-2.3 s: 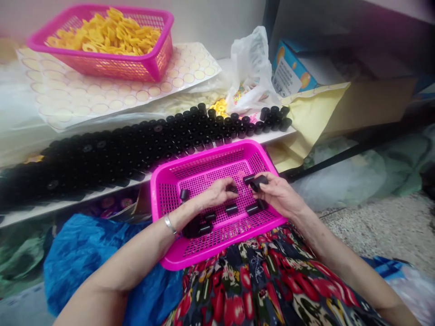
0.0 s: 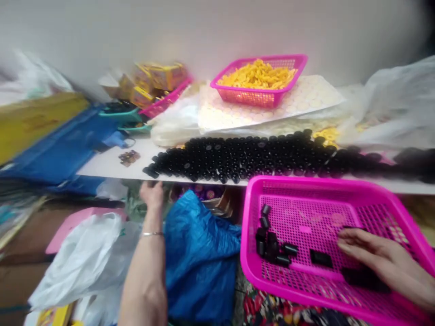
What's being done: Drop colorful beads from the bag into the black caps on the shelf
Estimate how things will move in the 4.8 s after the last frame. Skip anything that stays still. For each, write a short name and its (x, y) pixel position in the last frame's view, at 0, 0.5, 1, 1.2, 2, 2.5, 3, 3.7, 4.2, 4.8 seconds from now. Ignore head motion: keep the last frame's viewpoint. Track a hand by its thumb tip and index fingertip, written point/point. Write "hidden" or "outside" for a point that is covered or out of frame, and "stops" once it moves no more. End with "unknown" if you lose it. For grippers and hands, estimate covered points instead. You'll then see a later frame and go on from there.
black plastic cap: (321, 259) (321, 259) (317, 252) (345, 241) (364, 256) (358, 255) (354, 250) hidden hidden hidden
black plastic cap: hidden hidden (357, 228) (357, 228) (357, 228) (357, 228) (357, 228) (357, 228) (357, 228) (347, 228)
right hand: (342, 247)/(340, 239) (341, 238)/(335, 237) (332, 263)/(325, 259) (360, 256)/(348, 244) (409, 284)/(396, 258) (389, 277)/(384, 261) (386, 269)/(379, 249) (340, 254)/(336, 233) (397, 227)/(384, 225) (357, 238)/(347, 222)

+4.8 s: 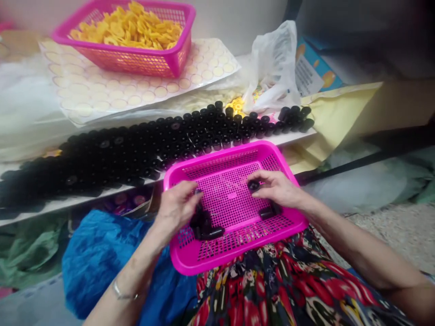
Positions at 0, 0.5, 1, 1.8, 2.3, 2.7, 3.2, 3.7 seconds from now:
black plastic cap: (254, 186) (268, 195) (204, 183) hidden hidden hidden hidden hidden
black plastic insert tube: (197, 192) (254, 193) (195, 181) hidden hidden hidden hidden hidden
black plastic cap: hidden hidden hidden hidden (264, 212) (262, 206) (268, 193) (277, 178)
black plastic insert tube: hidden hidden hidden (198, 193) (198, 193) (214, 192) (243, 188) (252, 187)
left hand: (203, 194)/(201, 189) (276, 205)/(270, 187) (203, 188)/(193, 177) unknown
right hand: (255, 193)/(249, 184) (268, 203)/(264, 190) (266, 207)/(260, 190) (257, 200)/(253, 196) (275, 214)/(267, 213) (270, 212)/(264, 212) (270, 205)/(263, 188) (284, 179)/(279, 166)

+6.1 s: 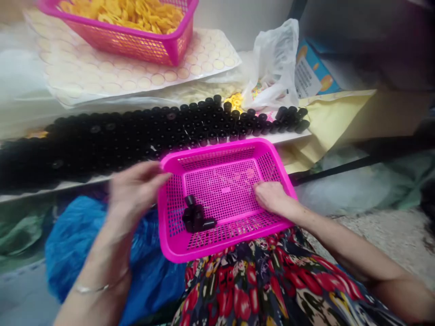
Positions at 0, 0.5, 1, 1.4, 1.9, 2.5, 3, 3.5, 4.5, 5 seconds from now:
black plastic cap: hidden (255, 192) (245, 197) (246, 196) (247, 194) (240, 195) (212, 199) hidden hidden hidden
black plastic insert tube: hidden (198, 201) (219, 201) (229, 203) (229, 202) (231, 197) hidden hidden hidden hidden
left hand: (175, 178)/(176, 171) (196, 208)/(201, 205) (226, 214)/(225, 198) (237, 216)/(240, 204) (237, 214)/(240, 205) (243, 209)/(238, 194) (215, 203)/(212, 195) (61, 191)/(28, 193) (197, 224)/(205, 210) (230, 206)/(232, 188)
right hand: (259, 193)/(260, 195) (260, 194)/(256, 187) (251, 200)/(247, 191) (247, 202)/(245, 191) (249, 201)/(245, 189) (244, 203)/(239, 190) (228, 196)/(219, 195) (239, 205)/(242, 205) (263, 208)/(260, 210) (259, 205)/(250, 196)

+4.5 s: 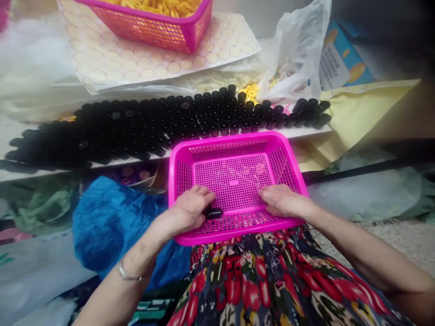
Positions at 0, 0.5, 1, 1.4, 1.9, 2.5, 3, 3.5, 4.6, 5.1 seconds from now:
black plastic cap: hidden (263, 192) (267, 191) (256, 188) (254, 192) (254, 196) (253, 195) hidden hidden hidden
black plastic insert tube: hidden (227, 186) (222, 180) (227, 182) (232, 191) (236, 195) (246, 194) hidden hidden hidden
left hand: (202, 212)/(210, 200) (236, 198)/(238, 181) (231, 185)/(230, 174) (234, 188)/(230, 176) (245, 203)/(237, 187) (248, 206)/(246, 188) (253, 200)/(254, 181) (117, 170)/(102, 166) unknown
right hand: (269, 203)/(265, 205) (266, 199)/(257, 190) (272, 199)/(264, 183) (255, 202)/(247, 184) (253, 204)/(249, 190) (255, 202)/(246, 193) (250, 202)/(246, 190) (249, 204)/(244, 186) (249, 197)/(244, 188) (250, 184)/(243, 185)

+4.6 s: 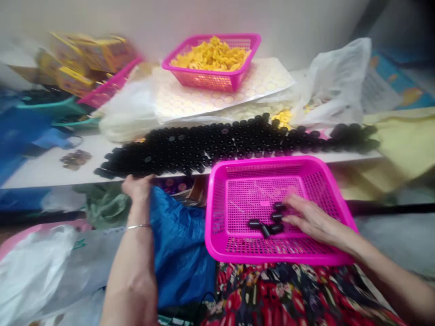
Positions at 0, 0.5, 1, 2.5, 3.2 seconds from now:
black plastic cap: hidden (280, 212) (304, 212) hidden (292, 220)
black plastic insert tube: (255, 224) (255, 224) (262, 216) hidden (257, 222)
black plastic insert tube: (265, 232) (265, 232) (265, 232) hidden (269, 211)
right hand: (288, 219)/(281, 209) (287, 206)/(279, 206) (304, 222)/(299, 216) (284, 228)/(276, 226) (293, 217)/(290, 214)

